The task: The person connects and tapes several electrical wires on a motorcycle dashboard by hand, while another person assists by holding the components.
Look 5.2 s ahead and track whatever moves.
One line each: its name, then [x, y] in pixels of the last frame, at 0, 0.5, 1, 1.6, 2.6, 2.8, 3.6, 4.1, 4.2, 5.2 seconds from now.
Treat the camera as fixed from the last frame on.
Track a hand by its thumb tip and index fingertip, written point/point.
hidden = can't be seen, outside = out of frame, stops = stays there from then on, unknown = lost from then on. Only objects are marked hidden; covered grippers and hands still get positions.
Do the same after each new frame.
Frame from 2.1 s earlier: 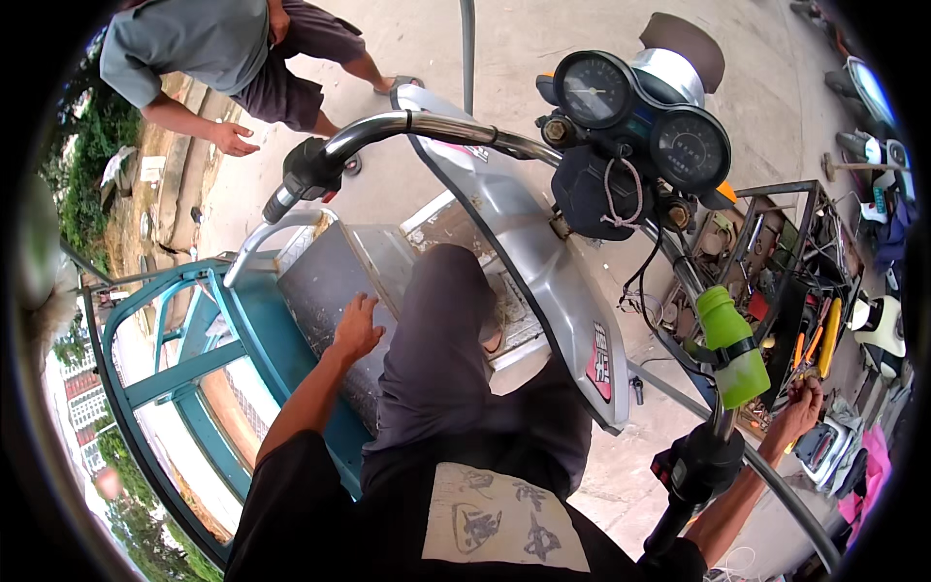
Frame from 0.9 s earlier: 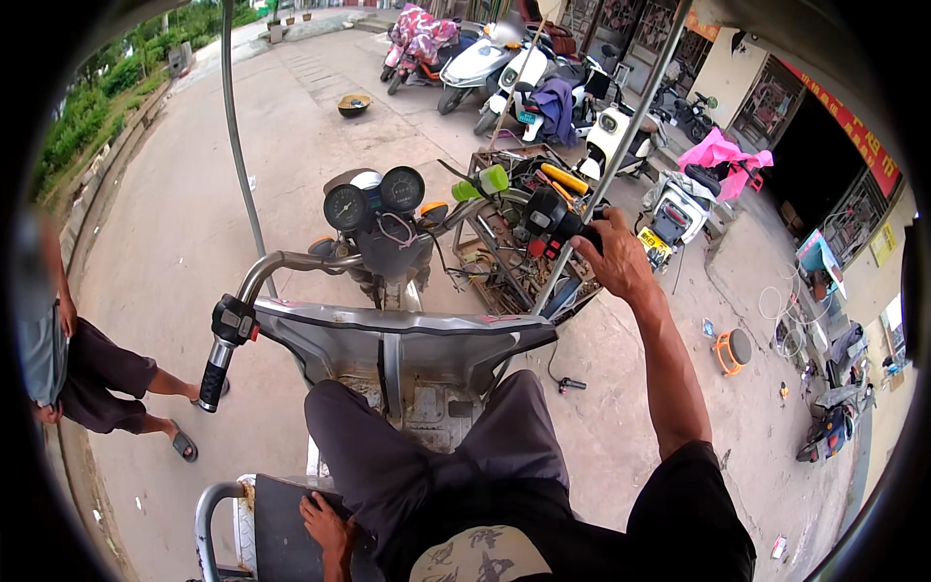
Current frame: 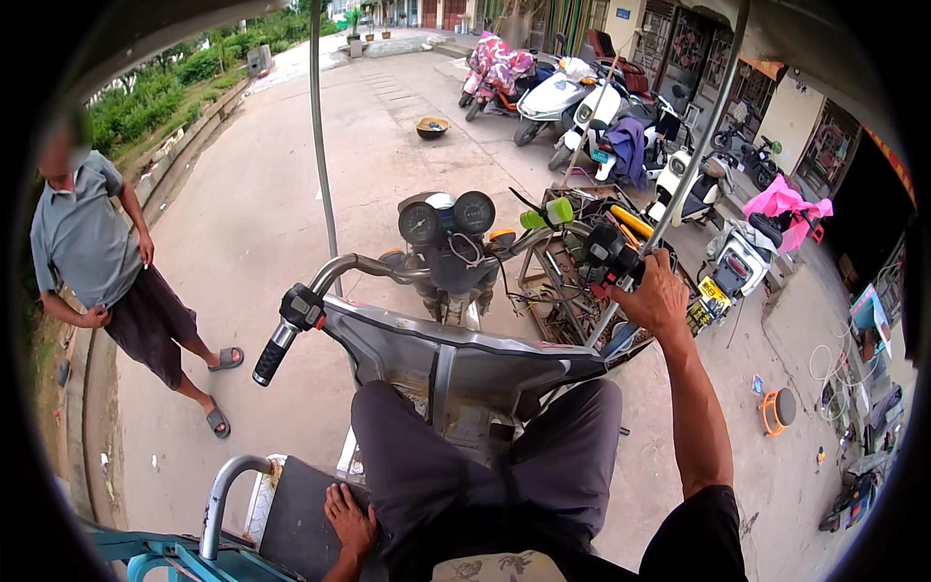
silver and teal motor tricycle: [448, 346] [448, 346] [448, 346] [448, 346] [440, 370] [435, 415] [437, 534] outside stops
left hand: [374, 511]/[343, 488] [363, 400]/[357, 387] [473, 224]/[452, 237] [455, 255]/[439, 230] [291, 334]/[272, 329] [282, 413]/[266, 399] outside/[224, 560] outside outside outside
right hand: [613, 295]/[645, 266] [609, 273]/[621, 261] [626, 274]/[639, 271] [623, 266]/[633, 264] [624, 320]/[633, 310] [615, 406]/[627, 395] outside outside outside outside

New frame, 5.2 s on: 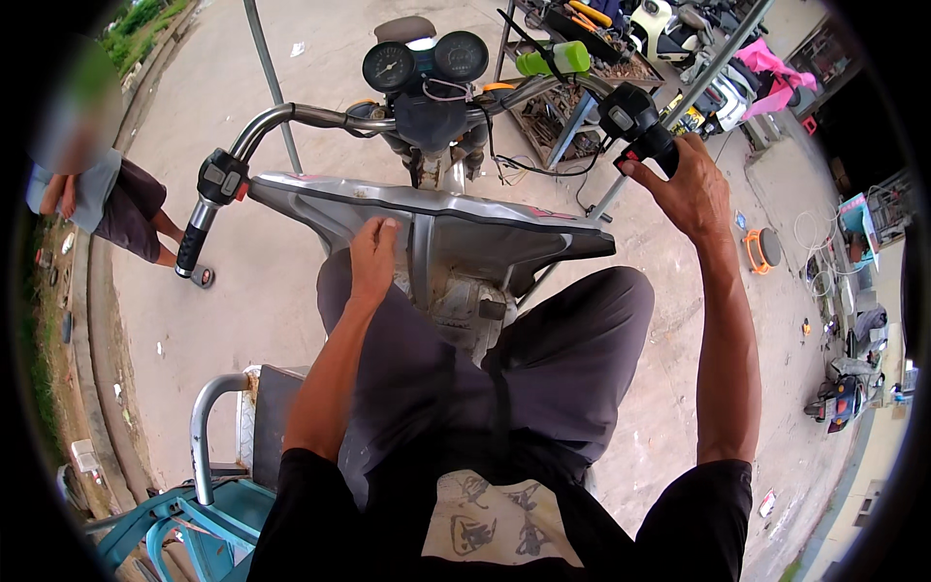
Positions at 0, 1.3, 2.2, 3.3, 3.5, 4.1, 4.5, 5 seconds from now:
black electrical tape roll: hidden [602, 133] [523, 96] [504, 109] [516, 98] [525, 104] stops
black cable with thin coloured wires: [508, 164] [519, 119] [504, 92] [491, 112] [497, 113] [506, 114] stops
left hand: [389, 220]/[397, 231] [504, 110]/[499, 115] [489, 81]/[492, 80] [484, 103]/[486, 104] [481, 102]/[485, 103] [483, 114]/[491, 118] [481, 113]/[489, 121] [483, 122]/[488, 122]
right hand: [626, 166]/[666, 158] [592, 154]/[589, 138] [519, 102]/[519, 105] [502, 126]/[502, 124] [509, 117]/[507, 109] [523, 110]/[518, 109] [523, 110]/[518, 109] unknown

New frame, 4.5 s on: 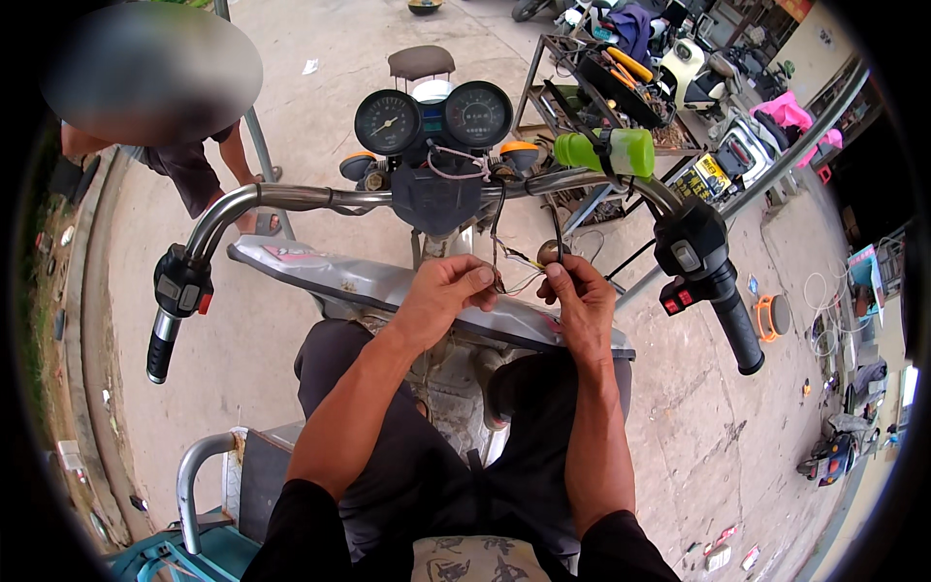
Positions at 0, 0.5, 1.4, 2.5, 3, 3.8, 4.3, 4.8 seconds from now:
black electrical tape roll: [551, 255] [546, 257] [536, 262] [529, 260] [531, 254] [540, 260] [551, 264] [598, 259]
left hand: [488, 270]/[500, 276] [490, 284]/[498, 279] [504, 285]/[501, 268] [496, 268]/[501, 267] [499, 265]/[505, 264] [497, 273]/[500, 273] [499, 279]/[504, 278] [513, 287]/[511, 290]

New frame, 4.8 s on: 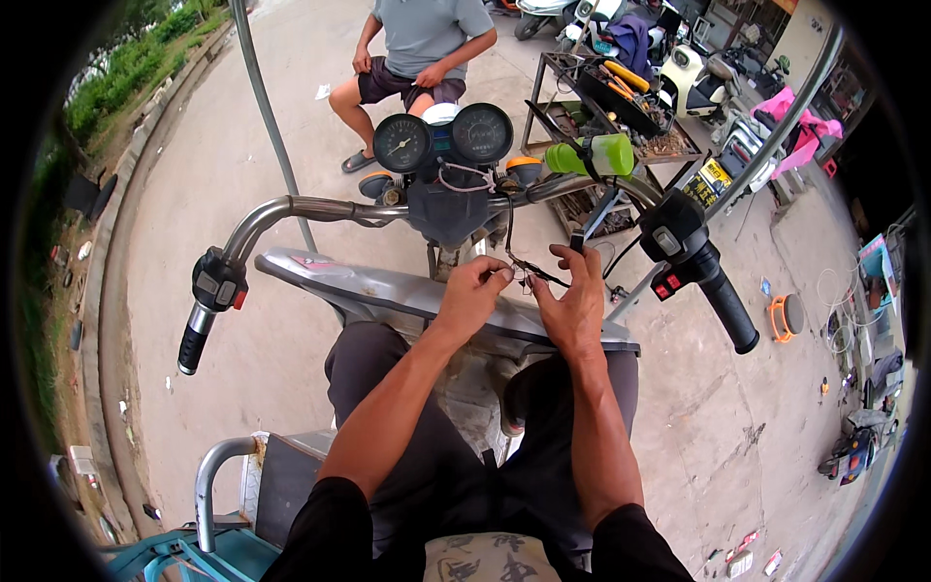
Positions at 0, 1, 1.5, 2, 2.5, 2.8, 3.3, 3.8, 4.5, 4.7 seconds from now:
black electrical tape roll: [577, 244] [619, 451] [615, 425] [587, 476] [570, 488] [580, 486] [611, 489] [585, 474] [586, 476] [596, 473]
black cable with thin coloured wires: [527, 272] [545, 290] stops
left hand: [510, 274]/[510, 278] [495, 188]/[451, 193] [485, 247]/[459, 190] [150, 377]/[139, 351] [187, 420]/[134, 361] [192, 419]/[139, 360] [182, 411]/[146, 364] [183, 391]/[154, 354] [201, 406]/[152, 359] [204, 407]/[154, 361]
right hand: [538, 277]/[555, 253] [597, 472]/[602, 471] [595, 446]/[599, 444] [569, 495]/[569, 493] [549, 506]/[550, 504] [560, 506]/[561, 504] [589, 509]/[592, 508] [566, 491]/[566, 490] [569, 494]/[569, 493] [579, 492]/[581, 491]

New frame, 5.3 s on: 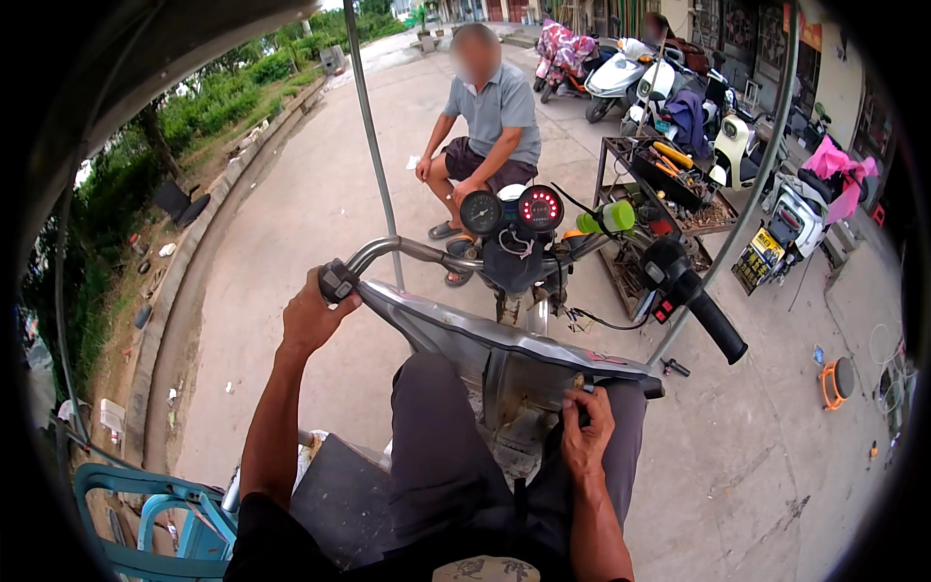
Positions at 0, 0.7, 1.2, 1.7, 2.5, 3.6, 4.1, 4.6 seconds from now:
black electrical tape roll: [583, 384] [560, 368] [571, 356] [561, 361] [551, 375] [557, 366] [544, 366] [519, 378]
left hand: [358, 300]/[329, 273] [526, 274]/[510, 252] [555, 262]/[546, 255] [516, 223]/[500, 216] [492, 354]/[489, 344] [555, 308]/[559, 294] [544, 378]/[541, 353] [510, 365]/[516, 371]
right hand: [569, 401]/[570, 396] [549, 388]/[549, 377] [559, 371]/[559, 362] [550, 378]/[548, 369] [542, 390]/[540, 381] [551, 378]/[564, 364] [543, 381]/[552, 362] [519, 391]/[525, 373]

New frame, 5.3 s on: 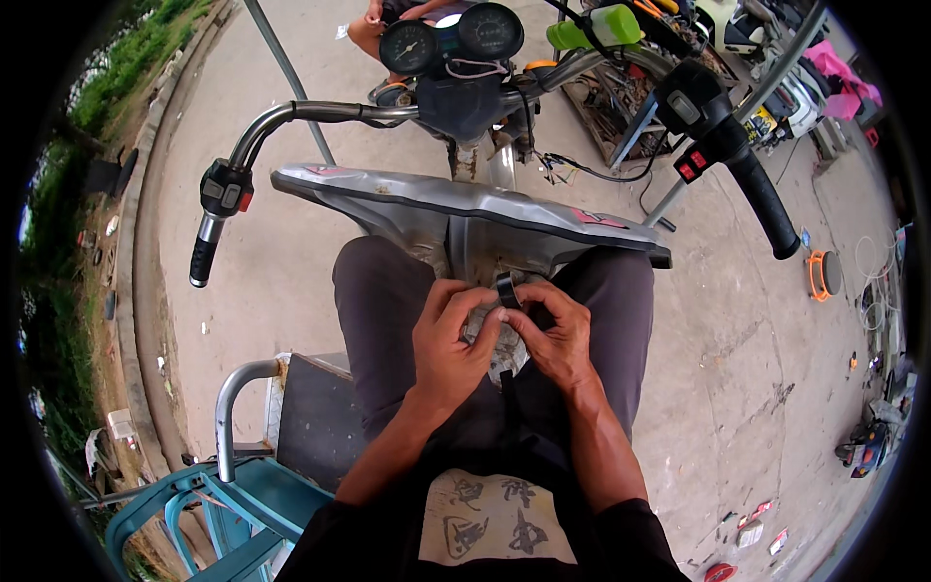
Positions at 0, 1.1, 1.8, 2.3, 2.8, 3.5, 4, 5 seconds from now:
black electrical tape roll: [505, 291] [545, 286] [534, 319] [529, 299] [510, 316] [421, 504] [424, 580] [599, 38]
left hand: [499, 311]/[490, 297] [540, 310]/[531, 297] [510, 335]/[504, 325] [506, 318]/[496, 304] [487, 334]/[479, 328] [418, 525]/[409, 529] outside [559, 4]/[564, 21]
right hand: [500, 316]/[513, 296] [542, 311]/[554, 297] [525, 338]/[534, 331] [519, 320]/[531, 308] [504, 338]/[510, 326] [430, 511]/[434, 498] [437, 581]/[443, 567] [626, 61]/[621, 71]

